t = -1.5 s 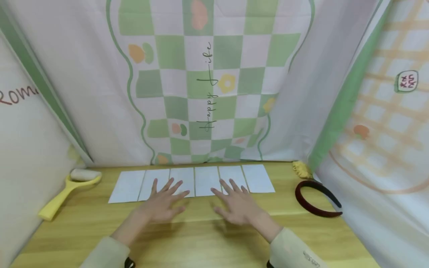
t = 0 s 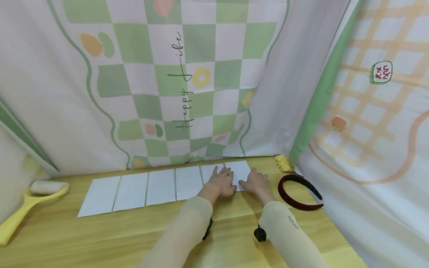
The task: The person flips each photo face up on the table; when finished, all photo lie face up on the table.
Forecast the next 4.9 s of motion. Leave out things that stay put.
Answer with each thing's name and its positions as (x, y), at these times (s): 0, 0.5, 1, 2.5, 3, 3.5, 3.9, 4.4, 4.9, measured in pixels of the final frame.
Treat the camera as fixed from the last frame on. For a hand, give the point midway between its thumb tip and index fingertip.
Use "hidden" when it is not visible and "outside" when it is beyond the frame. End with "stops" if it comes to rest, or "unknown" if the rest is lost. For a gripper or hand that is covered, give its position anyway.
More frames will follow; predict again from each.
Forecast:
left hand: (243, 178) (246, 184) (247, 185) (252, 165) (249, 166) (246, 177) (250, 177) (250, 178) (251, 182)
right hand: (257, 175) (256, 178) (257, 180) (262, 172) (249, 180) (252, 181) stops

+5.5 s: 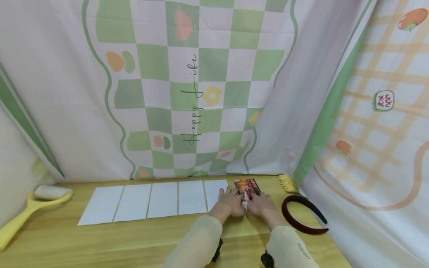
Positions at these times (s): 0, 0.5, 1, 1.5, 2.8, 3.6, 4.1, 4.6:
left hand: (254, 201) (253, 198) (228, 192) (223, 197) (223, 198) (223, 198) (223, 201) (229, 178)
right hand: (260, 198) (259, 195) (244, 191) (235, 196) (238, 190) (241, 194) (237, 203) (239, 197)

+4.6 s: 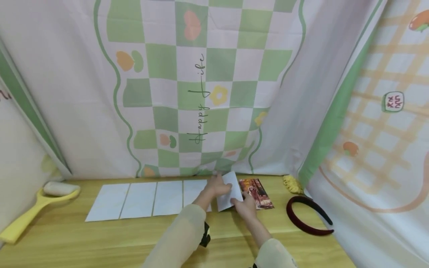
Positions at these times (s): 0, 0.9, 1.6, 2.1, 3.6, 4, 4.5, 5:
left hand: (234, 177) (236, 175) (231, 180) (227, 194) (228, 200) (228, 200) (229, 200) (216, 190)
right hand: (244, 197) (237, 193) (236, 194) (238, 202) (238, 206) (239, 206) (238, 205) (229, 195)

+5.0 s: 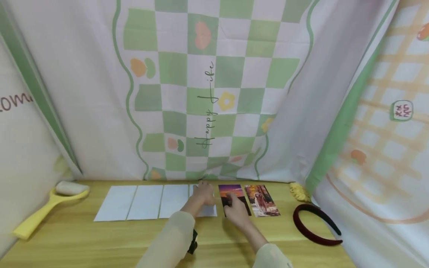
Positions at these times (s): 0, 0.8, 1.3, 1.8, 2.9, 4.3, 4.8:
left hand: (222, 195) (207, 202) (207, 201) (208, 201) (218, 175) (204, 188) (205, 197)
right hand: (234, 200) (218, 197) (224, 194) (225, 196) (219, 196) (211, 207) (214, 212)

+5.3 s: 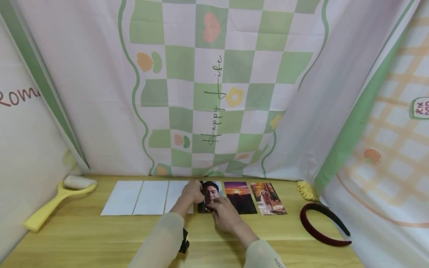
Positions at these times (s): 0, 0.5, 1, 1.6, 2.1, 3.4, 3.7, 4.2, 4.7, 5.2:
left hand: (210, 197) (211, 197) (209, 191) (186, 193) (185, 199) (188, 195) (193, 184) (195, 176) (191, 176) (187, 177)
right hand: (219, 209) (219, 209) (220, 202) (202, 195) (199, 196) (197, 201) (195, 199) (193, 197) (189, 196) (187, 196)

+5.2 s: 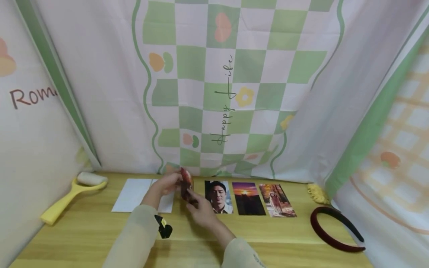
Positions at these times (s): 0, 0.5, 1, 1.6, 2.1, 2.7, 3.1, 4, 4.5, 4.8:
photo of red autumn foliage: (187, 187) (189, 193) (189, 195) stops
left hand: (195, 176) (189, 183) (195, 193) (195, 193) (196, 192) (186, 189) (165, 194) stops
right hand: (196, 195) (197, 203) (197, 208) (196, 209) (197, 209) (192, 201) (175, 199) (181, 197) stops

